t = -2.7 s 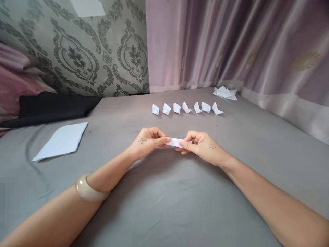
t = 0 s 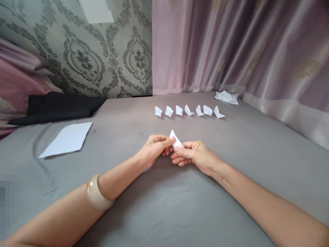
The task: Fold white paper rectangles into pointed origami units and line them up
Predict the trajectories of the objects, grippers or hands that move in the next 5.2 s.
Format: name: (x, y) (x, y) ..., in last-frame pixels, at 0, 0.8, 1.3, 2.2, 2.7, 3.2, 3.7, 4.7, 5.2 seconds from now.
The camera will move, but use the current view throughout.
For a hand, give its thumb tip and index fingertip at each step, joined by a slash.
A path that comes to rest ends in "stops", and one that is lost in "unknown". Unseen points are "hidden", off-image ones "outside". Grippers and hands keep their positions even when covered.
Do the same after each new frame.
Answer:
white origami paper boat: (176, 142) (173, 144) (176, 138) (176, 145) (177, 144) (175, 141) (175, 142) (174, 148) (174, 149)
left hand: (178, 139)/(171, 150) (172, 131)/(171, 139) (176, 133)/(175, 135) (174, 144)/(182, 141) (178, 144)/(177, 146) (174, 140)/(171, 146) (173, 141)/(172, 146) (174, 139)/(175, 145) (176, 140)/(177, 144)
right hand: (173, 149)/(172, 153) (176, 152)/(171, 154) (180, 149)/(173, 149) (179, 147)/(176, 154) (181, 146)/(178, 154) (178, 145)/(175, 147) (177, 144)/(177, 152) (177, 151)/(179, 158) (176, 150)/(183, 160)

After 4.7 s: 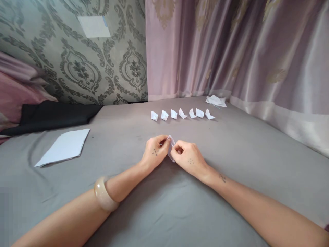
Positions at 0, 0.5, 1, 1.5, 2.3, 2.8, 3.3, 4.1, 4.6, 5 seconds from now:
white origami paper boat: (171, 148) (171, 148) (171, 147) (174, 146) (174, 142) (176, 143) (176, 143) (171, 146) stops
left hand: (170, 139)/(172, 145) (172, 140)/(174, 144) (170, 139)/(170, 146) (167, 148)/(173, 148) (168, 145)/(171, 143) (172, 151)/(174, 153) (172, 151)/(173, 153) (163, 143)/(168, 144) (165, 141)/(168, 142) (167, 143)/(165, 146)
right hand: (174, 150)/(176, 156) (173, 149)/(180, 157) (177, 149)/(179, 156) (179, 142)/(178, 144) (182, 143)/(178, 138) (180, 139)/(179, 137) (183, 139)/(177, 136) (180, 148)/(176, 151) (177, 151)/(177, 156) (174, 153)/(177, 157)

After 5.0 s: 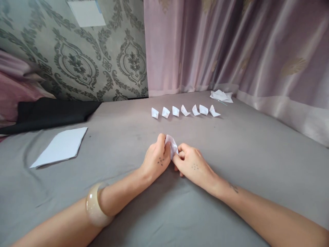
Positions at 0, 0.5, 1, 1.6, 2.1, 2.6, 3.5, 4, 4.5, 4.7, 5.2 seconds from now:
white origami paper boat: (172, 147) (175, 149) (174, 151) (170, 144) (171, 143) (160, 134) (146, 113) stops
left hand: (168, 143)/(166, 148) (172, 145)/(170, 150) (172, 148)/(169, 154) (168, 140)/(169, 143) (165, 140)/(167, 143) unknown
right hand: (176, 155)/(179, 160) (177, 152)/(181, 160) (175, 153)/(179, 162) (178, 143)/(177, 144) (174, 151)/(167, 142) (167, 145)/(164, 147) (146, 120)/(147, 122) (146, 121)/(146, 115) (144, 120)/(144, 120) (145, 119)/(145, 120) (145, 120)/(143, 117)

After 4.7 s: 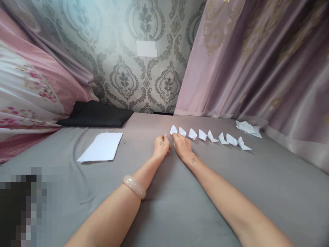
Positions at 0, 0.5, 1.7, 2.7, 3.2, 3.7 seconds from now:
left hand: (167, 135)/(170, 141) (167, 135)/(170, 141) (163, 140)/(161, 139) unknown
right hand: (173, 138)/(172, 138) (174, 138)/(171, 135) (200, 181)/(191, 173) (199, 181)/(191, 173) (199, 178)/(190, 171) (198, 179)/(191, 170)

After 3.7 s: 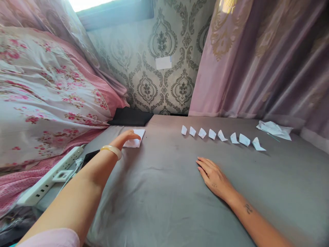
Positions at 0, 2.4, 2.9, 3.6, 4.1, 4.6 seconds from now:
white rectangular paper sheet: (135, 139) hidden (127, 111) (201, 164) (200, 163) (203, 162)
right hand: (200, 168)/(196, 162) (201, 169)/(195, 162) (201, 168)/(196, 163) (205, 162)/(203, 165) (208, 163)/(210, 156) (211, 161)/(208, 161)

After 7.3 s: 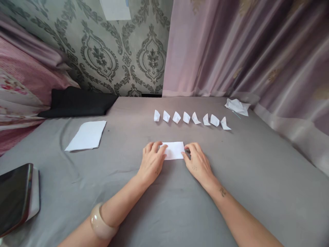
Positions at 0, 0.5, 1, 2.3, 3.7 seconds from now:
white rectangular paper sheet: (173, 150) (172, 149) (172, 151) (177, 158) (173, 154)
left hand: (163, 155)/(167, 150) (163, 166)/(173, 158) (155, 171)/(166, 161) (169, 159)/(172, 159) (157, 154)/(158, 150)
right hand: (184, 153)/(183, 149) (174, 165)/(171, 150) (174, 162)/(178, 147) (184, 157)/(183, 148) (180, 157)/(180, 151)

